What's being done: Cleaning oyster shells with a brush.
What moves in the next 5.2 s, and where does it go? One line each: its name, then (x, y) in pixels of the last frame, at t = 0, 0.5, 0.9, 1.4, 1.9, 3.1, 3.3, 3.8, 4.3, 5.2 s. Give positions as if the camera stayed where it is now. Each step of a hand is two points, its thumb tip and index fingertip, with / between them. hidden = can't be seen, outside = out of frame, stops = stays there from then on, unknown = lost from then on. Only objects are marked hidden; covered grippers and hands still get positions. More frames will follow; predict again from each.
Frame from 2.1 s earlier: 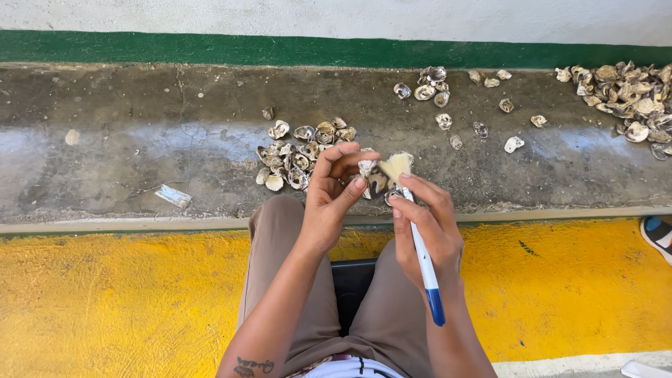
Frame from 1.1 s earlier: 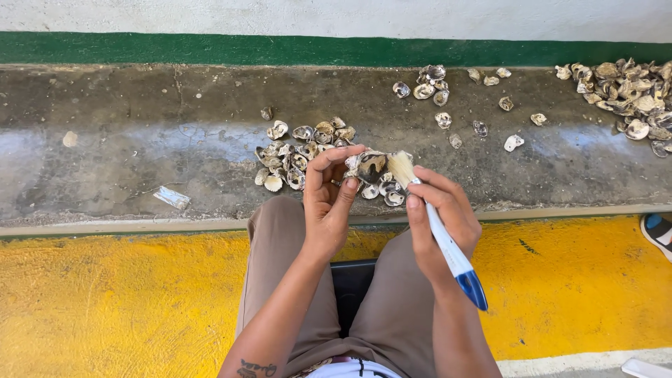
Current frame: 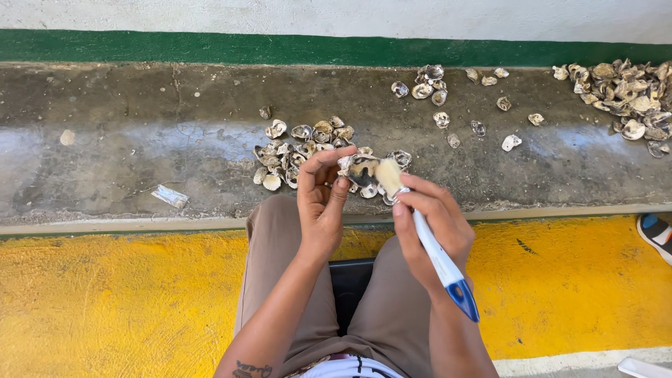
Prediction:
paintbrush with white and blue handle: (428, 237) (421, 227) (408, 234) (413, 230) (423, 234) (427, 236) (416, 242) (515, 225) (448, 170) (431, 146)
dark brown patterned oyster shell: (361, 170) (357, 169) (362, 173) (362, 171) (344, 184) (371, 202) (336, 172) (344, 158) stops
white oyster shell with dark spots: (441, 120) (441, 120) (441, 120) (441, 120) (441, 120) (441, 120) (441, 120) (441, 120) (441, 120) (404, 134)
left hand: (346, 177)/(335, 154) (345, 180)/(331, 158) (353, 183)/(335, 162) (355, 185)/(335, 162) (324, 174)/(329, 163) (368, 191)/(374, 181) (345, 177)/(340, 169) (283, 206)/(273, 189) (274, 219)/(260, 203) (361, 180)/(359, 166)
right hand: (399, 200)/(403, 194) (398, 194)/(401, 188) (384, 201)/(390, 193) (386, 201)/(391, 191) (399, 211)/(402, 204) (406, 212)/(408, 207) (403, 225)/(398, 220) (502, 203)/(502, 195) (447, 175)/(446, 156) (412, 137)/(406, 133)

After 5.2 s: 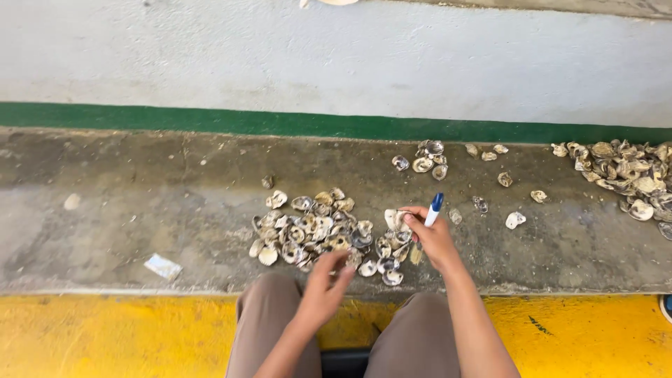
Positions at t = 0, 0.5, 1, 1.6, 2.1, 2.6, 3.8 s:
paintbrush with white and blue handle: (426, 228) (461, 275) (418, 318) (410, 307) (431, 313) (443, 306) (404, 315)
white oyster shell with dark spots: (397, 219) (366, 247) (357, 248) (360, 249) (370, 265) stops
left hand: (352, 269)/(350, 252) (360, 250)/(361, 245) (353, 252)/(352, 250) (359, 254)/(358, 252) (368, 265)/(363, 262) (365, 264)/(365, 259) (351, 242)/(379, 238)
right hand: (406, 219)/(400, 213) (465, 268)/(434, 245) (393, 285)/(392, 278) (389, 283)/(391, 272) (411, 289)/(409, 277) (422, 280)/(426, 270) (384, 301)/(388, 283)

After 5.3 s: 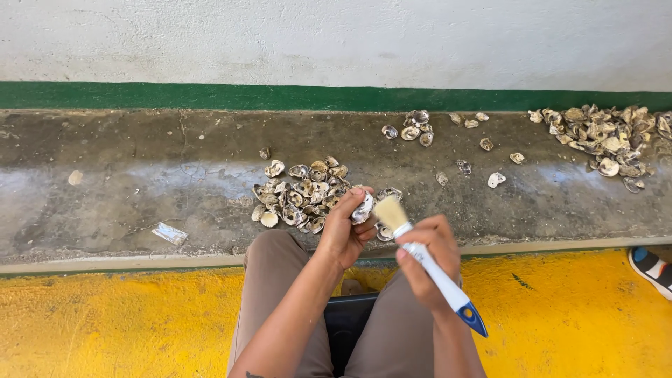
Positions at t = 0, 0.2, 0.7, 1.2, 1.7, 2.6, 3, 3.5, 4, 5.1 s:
paintbrush with white and blue handle: (428, 264) (420, 253) (431, 249) (414, 255) (436, 250) (438, 242) (431, 251) (429, 249) (432, 243) (448, 257)
left hand: (362, 191)/(368, 198) (368, 196)/(368, 203) (368, 193)/(370, 202) (353, 186)/(370, 202) (354, 186)/(370, 202) (351, 185)/(370, 201) (350, 185)/(370, 199) (348, 182)/(370, 197) (357, 186)/(368, 190) (355, 187)/(364, 189)
right hand: (400, 249)/(401, 242) (396, 240)/(397, 232) (406, 233)/(408, 227) (387, 243)/(388, 235) (412, 230)/(414, 222) (415, 220)/(420, 212) (406, 230)/(408, 222) (405, 229)/(408, 222) (408, 232)/(414, 213) (418, 239)/(413, 229)

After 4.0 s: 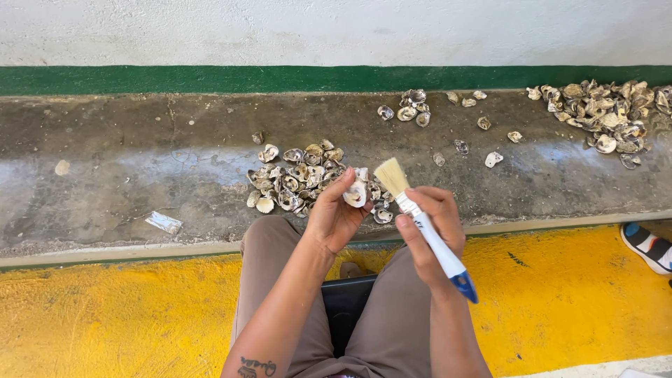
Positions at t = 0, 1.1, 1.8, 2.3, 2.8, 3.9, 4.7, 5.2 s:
paintbrush with white and blue handle: (425, 227) (441, 241) (428, 237) (427, 250) (418, 238) (437, 229) (421, 237) (415, 241)
white oyster shell with dark spots: (356, 190) (354, 191) (366, 185) (365, 174) (371, 177) (375, 181) (376, 179) (370, 179)
left hand: (349, 170)/(360, 174) (347, 172)/(356, 174) (352, 175)/(355, 172) (346, 173)/(346, 173) (353, 175)/(352, 175) (362, 182)/(364, 169) stops
right hand: (401, 217)/(406, 197) (411, 223)/(406, 213) (399, 219)/(397, 205) (402, 227)/(400, 213) (398, 212)/(400, 199) (417, 203)/(422, 191) (392, 217)/(393, 205) (388, 216)/(391, 203)

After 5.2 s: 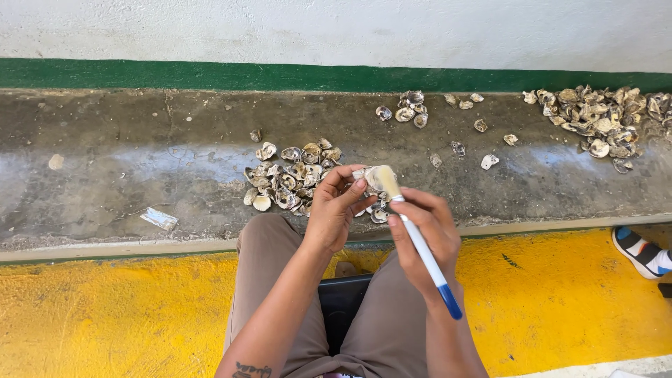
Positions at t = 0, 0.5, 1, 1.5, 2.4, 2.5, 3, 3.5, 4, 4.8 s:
paintbrush with white and blue handle: (418, 240) (461, 239) (455, 226) (458, 239) (446, 241) (452, 243) (443, 244) (445, 238) (447, 241) (459, 234)
white oyster shell with dark spots: (373, 178) (377, 175) (400, 197) (385, 183) (387, 196) stops
left hand: (363, 182)/(363, 170) (364, 183)/(361, 173) (388, 221)/(388, 202) (387, 206)/(376, 173) (385, 212)/(380, 183) (386, 213)/(381, 184) (382, 210)/(379, 181) (380, 210)/(381, 181) stops
right hand: (391, 216)/(395, 203) (445, 214)/(451, 197) (418, 208)/(441, 194) (439, 209)/(442, 200) (417, 216)/(410, 212) (422, 213)/(419, 205) (416, 214)/(411, 210) (412, 213)/(404, 211) (416, 217)/(407, 216) (436, 201)/(434, 195)

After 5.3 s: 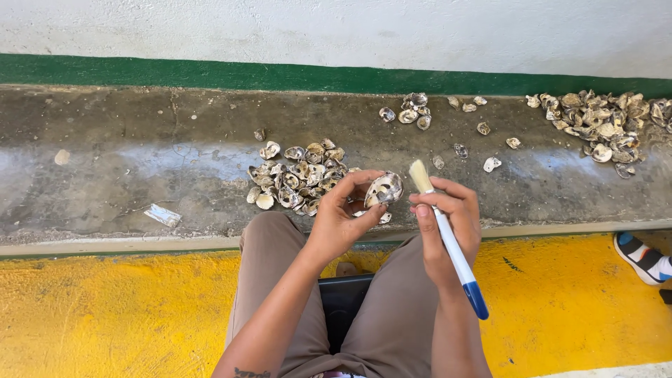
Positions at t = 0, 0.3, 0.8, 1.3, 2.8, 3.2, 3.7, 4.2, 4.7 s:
paintbrush with white and blue handle: (447, 236) (433, 258) (444, 247) (439, 242) (430, 249) (431, 256) (433, 258) (427, 260) (439, 254)
white oyster shell with dark spots: (383, 190) (376, 184) (369, 183) stops
left hand: (383, 208)/(382, 176) (371, 195)/(372, 166) (363, 187)/(369, 165) (361, 185)/(366, 166) (360, 191)/(374, 173) (356, 186)/(371, 168) (359, 188)/(373, 169) stops
right hand: (422, 205)/(422, 197) (410, 254)/(398, 227) (418, 225)/(425, 213) (410, 226)/(413, 220) (403, 234)/(405, 229) (401, 241)/(403, 236) (404, 240)/(407, 236) (398, 242)/(400, 236) (416, 232)/(418, 228)

